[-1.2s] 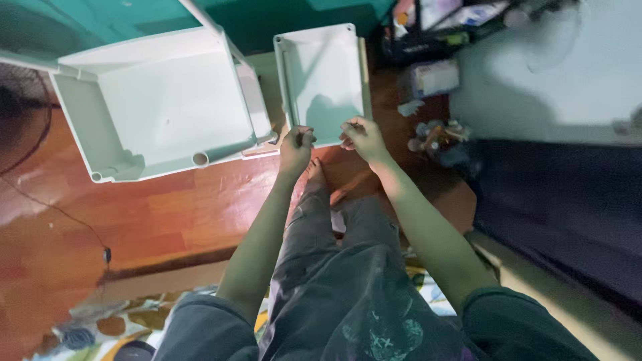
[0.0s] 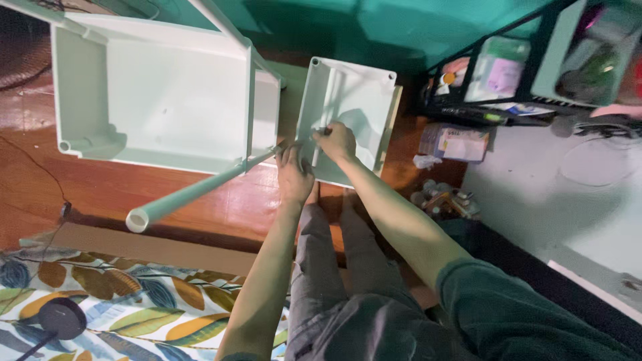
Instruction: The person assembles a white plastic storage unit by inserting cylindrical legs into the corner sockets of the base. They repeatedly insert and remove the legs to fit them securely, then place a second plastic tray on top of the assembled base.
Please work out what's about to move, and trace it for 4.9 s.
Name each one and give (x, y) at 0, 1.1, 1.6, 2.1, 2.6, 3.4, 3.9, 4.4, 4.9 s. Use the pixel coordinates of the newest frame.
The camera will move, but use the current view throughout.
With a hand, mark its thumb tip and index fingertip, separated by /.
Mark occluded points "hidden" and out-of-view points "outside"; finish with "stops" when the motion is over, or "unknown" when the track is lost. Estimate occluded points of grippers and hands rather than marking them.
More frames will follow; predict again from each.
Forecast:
white cylindrical plastic leg: (326, 117) (175, 176) (71, 101) (71, 78) outside outside outside outside outside
left hand: (303, 163)/(301, 144) (146, 195)/(156, 186) (98, 161)/(88, 144) (109, 142)/(47, 98) (123, 123)/(98, 88) (126, 122)/(117, 106) (123, 125)/(114, 111) (125, 124)/(109, 110) (120, 129)/(102, 106)
right hand: (315, 134)/(323, 138) (162, 198)/(162, 192) (58, 129)/(56, 118) (47, 101)/(55, 89) outside outside outside outside outside

